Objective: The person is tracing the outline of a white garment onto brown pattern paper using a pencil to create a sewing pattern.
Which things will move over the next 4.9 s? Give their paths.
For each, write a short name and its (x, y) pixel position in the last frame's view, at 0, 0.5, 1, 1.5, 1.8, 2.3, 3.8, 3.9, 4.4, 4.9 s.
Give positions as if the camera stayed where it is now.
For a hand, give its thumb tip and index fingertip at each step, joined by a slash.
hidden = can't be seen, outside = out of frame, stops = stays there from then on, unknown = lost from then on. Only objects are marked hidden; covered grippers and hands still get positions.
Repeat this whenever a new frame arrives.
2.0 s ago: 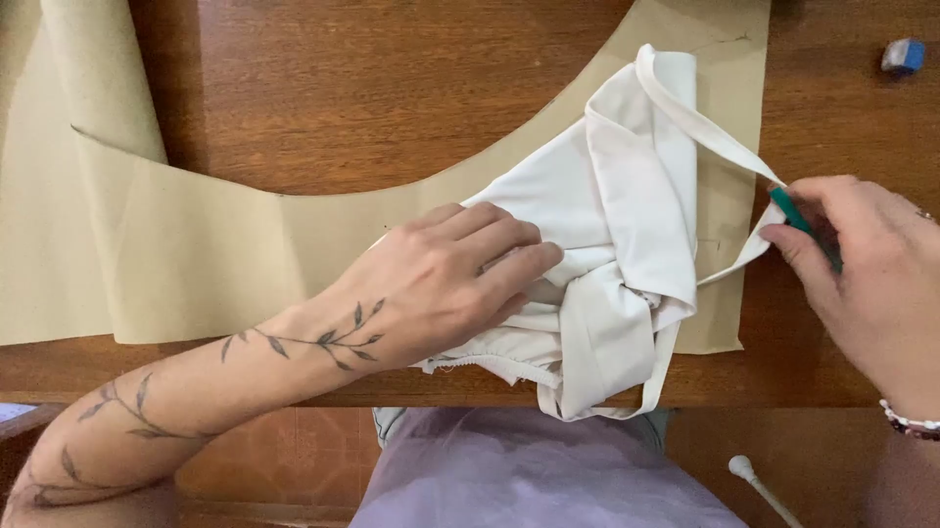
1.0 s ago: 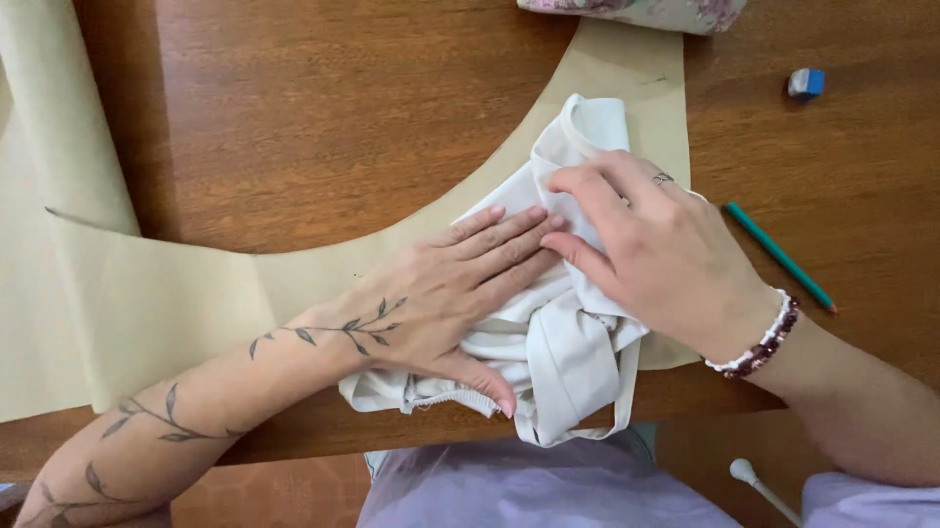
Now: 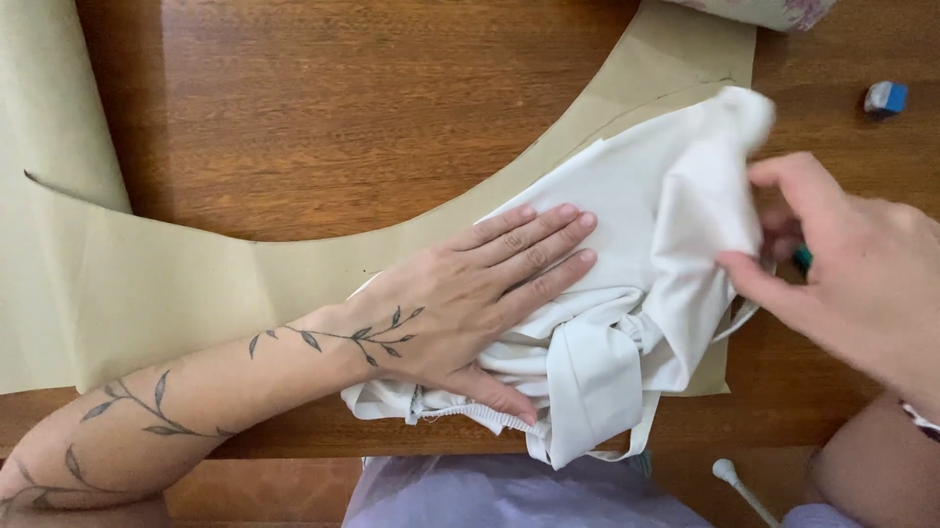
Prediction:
left hand: (538, 430)/(595, 255) (540, 428)/(598, 254) (540, 422)/(597, 256) (541, 420)/(598, 253) (542, 419)/(597, 254) (542, 417)/(597, 256) (516, 270)/(575, 228) (512, 272)/(570, 231) (509, 285)/(568, 236) (490, 269)/(568, 238)
right hand: (726, 260)/(750, 194) (687, 248)/(705, 235) (690, 305)/(698, 271) (714, 288)/(716, 277) (670, 257)/(677, 228) (629, 217)/(605, 164) (563, 340)/(558, 308) (501, 374)/(511, 326) (500, 382)/(488, 375) (463, 346)/(455, 346)

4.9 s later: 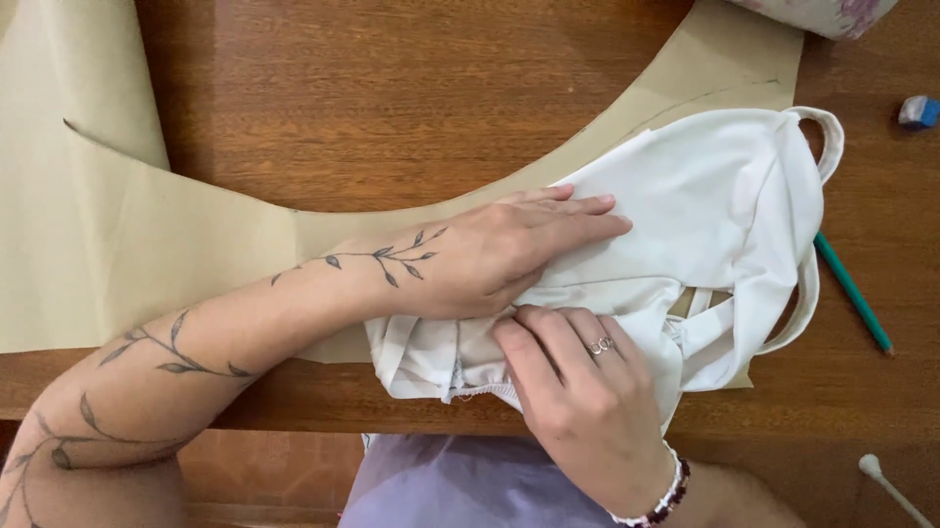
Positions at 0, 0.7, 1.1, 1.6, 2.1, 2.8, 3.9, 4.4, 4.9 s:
white crossover top: (624, 276) (636, 280) (639, 284) stops
left hand: (535, 254)/(621, 227) (572, 314)/(626, 256) (555, 361)/(626, 257) (547, 364)/(639, 277) (542, 364)/(642, 257) (569, 366)/(642, 248) (577, 301)/(637, 266) (561, 293)/(595, 287) (577, 284)/(592, 255)
right hand: (514, 327)/(504, 327) (516, 380)/(535, 386) (624, 402)/(639, 395) (652, 346)/(643, 334) (663, 356)/(657, 355) (660, 365)/(654, 356) (707, 310)/(701, 307) (671, 296)/(661, 263) (694, 306)/(657, 263)

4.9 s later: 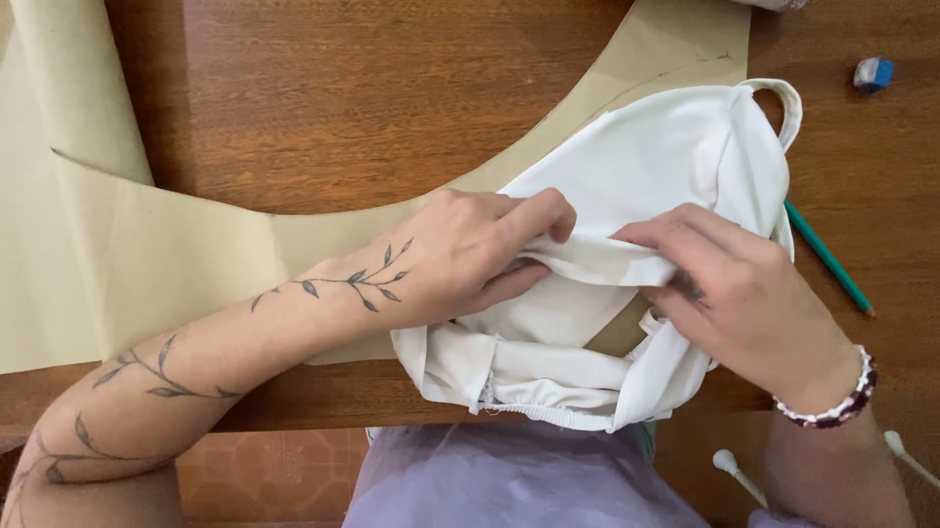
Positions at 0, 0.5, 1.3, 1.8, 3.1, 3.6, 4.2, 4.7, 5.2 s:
white crossover top: (609, 261) (605, 257) (604, 250) (605, 253) (612, 266) (601, 268) (592, 268) (590, 262) (581, 263)
left hand: (542, 266)/(550, 236) (525, 270)/(562, 227) (543, 254)/(561, 220) (528, 286)/(559, 245) (453, 349)/(410, 295) (447, 280)/(407, 255) (440, 260)/(397, 250) (426, 257)/(414, 245) (399, 261)/(412, 256)
right hand: (661, 280)/(621, 241) (662, 227)/(614, 219) (613, 254)/(601, 194) (637, 253)/(597, 232) (656, 356)/(621, 264) (674, 175)/(670, 165) (671, 180)/(668, 168) (661, 207)/(652, 173) (659, 202)/(641, 173)

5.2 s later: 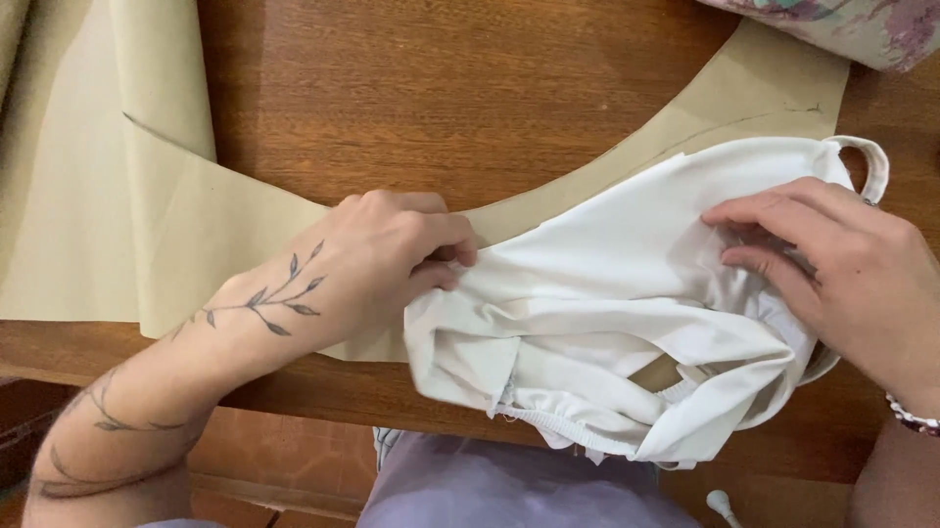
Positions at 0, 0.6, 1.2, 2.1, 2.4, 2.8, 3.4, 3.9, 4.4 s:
white crossover top: (632, 301) (646, 302) (657, 309) (732, 313) (745, 317) (770, 326) (793, 319) (783, 330) (743, 326)
left hand: (445, 269)/(458, 266) (528, 282)/(504, 274) (414, 410)/(439, 331) (652, 338)/(605, 315) (592, 397)/(523, 275) (618, 362)/(632, 331) (613, 205)/(681, 302) (647, 275)/(640, 261) (675, 253)/(637, 272)
right hand: (723, 249)/(709, 216) (732, 250)/(720, 217) (666, 327)/(670, 302) (780, 261)/(793, 217) (790, 259)/(803, 221) (841, 257)/(852, 217) (890, 269)/(905, 197) (811, 350)/(830, 319) (676, 479)/(619, 374)

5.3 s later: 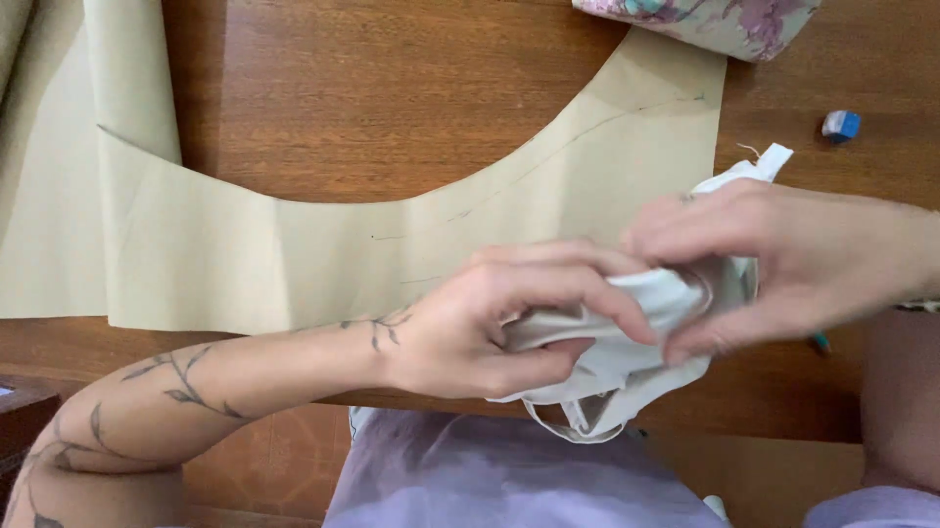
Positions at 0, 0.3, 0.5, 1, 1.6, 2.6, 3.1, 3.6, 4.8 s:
white crossover top: (639, 323) (647, 317) (653, 341) (570, 335) (528, 288) (473, 383) (572, 313) (561, 242) (557, 224)
left hand: (567, 346)/(637, 334) (515, 328)/(574, 303) (476, 344)/(488, 371) (397, 326)/(381, 326) (451, 233)/(412, 224) (53, 451)/(136, 401) (338, 323)/(307, 280) (385, 151)/(443, 125) (433, 130)/(438, 84)
right hand: (674, 360)/(663, 316) (817, 382)/(818, 341) (931, 322)/(908, 326) unknown

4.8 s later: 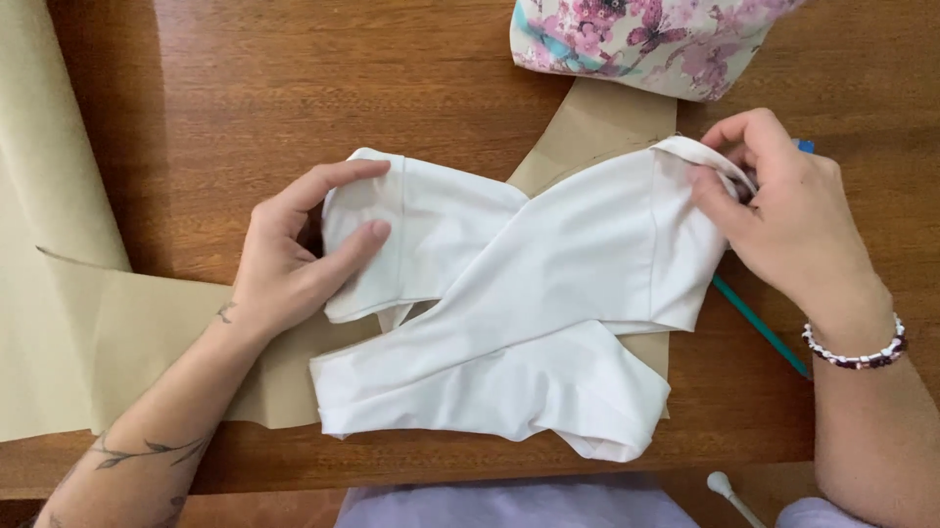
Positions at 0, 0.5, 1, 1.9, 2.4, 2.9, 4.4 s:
white crossover top: (521, 301) (527, 302) (515, 270) (495, 266) (504, 273) (486, 278) (508, 263)
left hand: (382, 226)/(382, 177) (373, 220)/(383, 200) (371, 217)/(388, 202) (345, 166)/(346, 150) (342, 376)/(337, 360) (317, 387)/(272, 372) (399, 218)/(339, 193)
right hand: (700, 178)/(710, 158) (709, 176)/(724, 153) (602, 262)/(601, 200) (566, 275)/(604, 160) (570, 274)/(604, 161) (570, 273)/(606, 163) (480, 418)/(431, 347)

